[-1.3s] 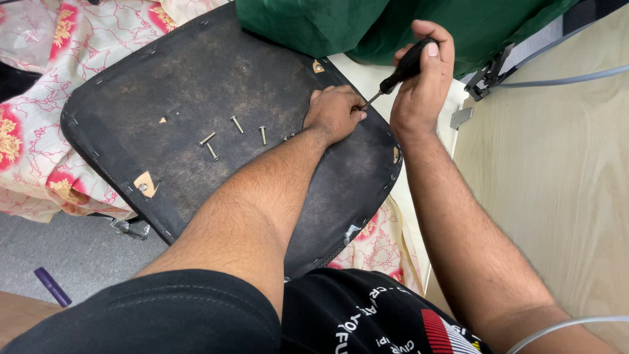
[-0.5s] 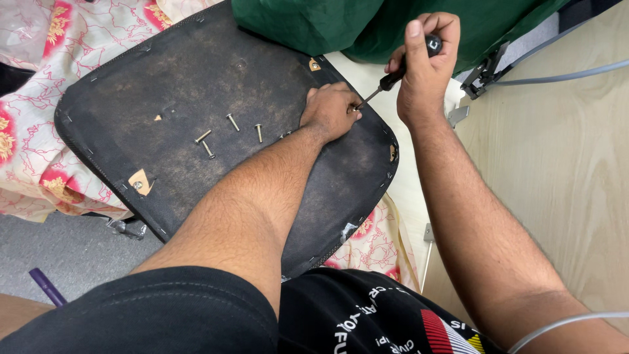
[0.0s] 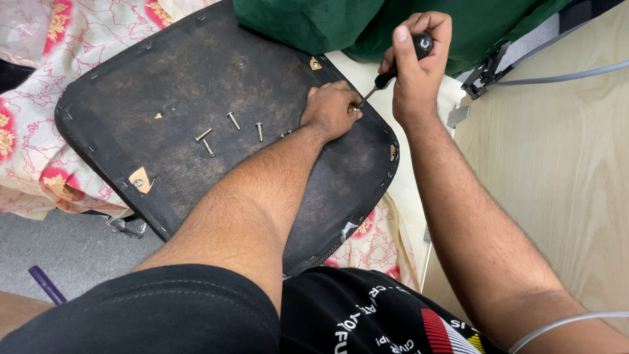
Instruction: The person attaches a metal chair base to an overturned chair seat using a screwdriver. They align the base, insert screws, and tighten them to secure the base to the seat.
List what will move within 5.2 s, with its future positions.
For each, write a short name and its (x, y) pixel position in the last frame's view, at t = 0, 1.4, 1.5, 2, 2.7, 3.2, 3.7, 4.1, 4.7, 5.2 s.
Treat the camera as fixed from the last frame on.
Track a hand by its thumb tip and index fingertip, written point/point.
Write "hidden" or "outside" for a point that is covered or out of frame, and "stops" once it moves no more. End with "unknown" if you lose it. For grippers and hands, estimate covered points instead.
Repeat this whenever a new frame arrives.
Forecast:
right hand: (401, 31)/(415, 25) (419, 26)/(430, 32) (428, 30)/(429, 28) (408, 28)/(416, 24) (427, 51)/(425, 29) (411, 56)/(409, 36) (418, 46)/(415, 32) (416, 31)/(422, 28) (428, 46)/(421, 34) (418, 46)/(413, 25)

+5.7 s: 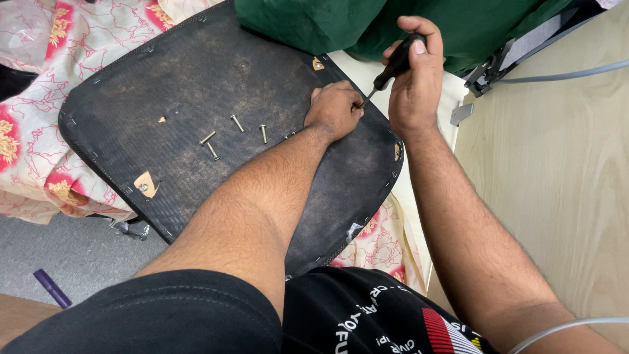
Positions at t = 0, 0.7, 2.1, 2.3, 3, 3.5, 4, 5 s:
black-handled screwdriver: (389, 72) (398, 82) (399, 80) (417, 93) (390, 133) (437, 142) (488, 160) (474, 161)
short silver screw: (357, 108) hidden (361, 107) (372, 129) stops
short silver screw: hidden hidden hidden hidden (295, 147) (313, 138) (413, 156) (415, 166)
left hand: (361, 112)/(360, 109) (362, 114)/(361, 111) (363, 114)/(364, 111) (343, 115)/(349, 103) (298, 158)/(295, 148) (313, 142)/(313, 138) (406, 149)/(415, 154) (417, 163)/(414, 162)
right hand: (413, 48)/(409, 26) (412, 42)/(424, 43) (415, 42)/(426, 42) (442, 57)/(462, 51) (398, 116)/(419, 105) (460, 123)/(481, 120) (517, 147)/(541, 142) (500, 141)/(520, 140)

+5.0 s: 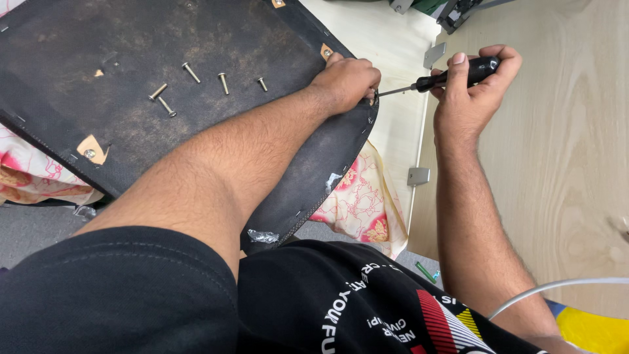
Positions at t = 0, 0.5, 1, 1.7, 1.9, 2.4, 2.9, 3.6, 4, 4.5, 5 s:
black-handled screwdriver: (434, 82) (432, 81) (441, 80) (444, 76) (438, 74) (430, 67) (421, 57) (424, 58) (422, 59) (418, 59) (420, 65)
right hand: (463, 53)/(484, 51) (458, 55)/(482, 52) (470, 56)/(494, 51) (474, 50)/(501, 44) (464, 49)/(492, 37) (449, 38)/(477, 28) (441, 20)/(458, 12) (463, 26)/(478, 16) (460, 20)/(463, 12) (450, 13)/(462, 9) (465, 13)/(465, 16)

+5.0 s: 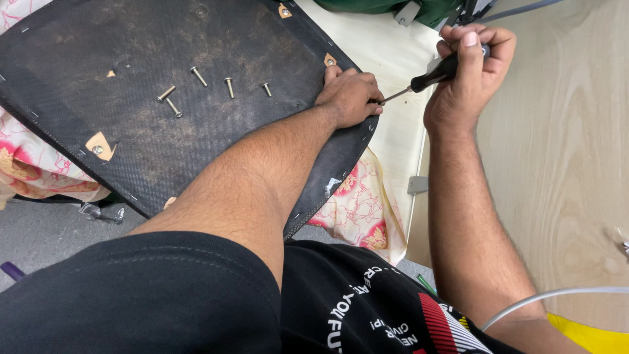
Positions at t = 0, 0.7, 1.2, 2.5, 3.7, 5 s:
right hand: (478, 29)/(478, 32) (483, 33)/(481, 15) (493, 32)/(490, 12) (464, 27)/(480, 25) (454, 36)/(469, 35) (467, 51)/(469, 30)

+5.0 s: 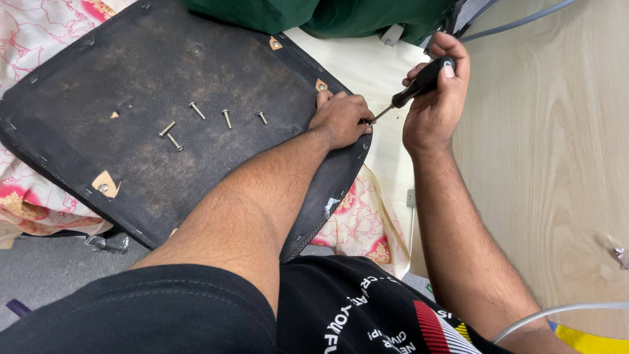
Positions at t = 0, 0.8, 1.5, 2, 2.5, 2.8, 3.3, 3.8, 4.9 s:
right hand: (442, 72)/(443, 52) (435, 48)/(449, 50) (432, 60)/(434, 55) (429, 60)/(440, 54) (417, 57)/(441, 55) (439, 62)/(445, 44) (449, 66)/(447, 49) (452, 69)/(448, 52) (450, 71)/(446, 55)

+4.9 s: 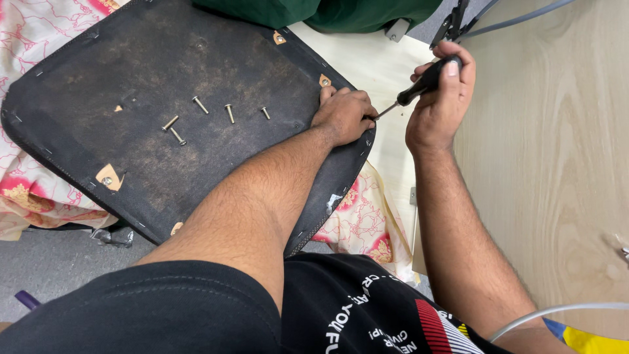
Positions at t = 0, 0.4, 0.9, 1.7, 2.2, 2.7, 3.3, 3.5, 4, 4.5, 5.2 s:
black-handled screwdriver: (414, 91) (415, 93) (413, 93) (408, 93) (406, 96) (416, 93) (415, 91) (413, 85) (414, 89) (424, 94) (397, 94)
left hand: (373, 125)/(375, 117) (373, 126)/(374, 119) (372, 124)/(373, 118) (373, 127)/(373, 121) (373, 127)/(373, 122) (373, 124)/(372, 120) (368, 124)/(370, 119) (371, 123)/(370, 118) (372, 126)/(371, 123) (373, 143)/(370, 110) (382, 169)/(375, 126)
right hand: (452, 63)/(448, 45) (453, 73)/(452, 47) (445, 67)/(452, 46) (426, 55)/(436, 55) (432, 78)/(430, 61) (428, 69)/(452, 50) (422, 75)/(453, 56) (428, 69)/(441, 44) (423, 70)/(454, 46) (440, 79)/(468, 67) (401, 100)/(426, 101)

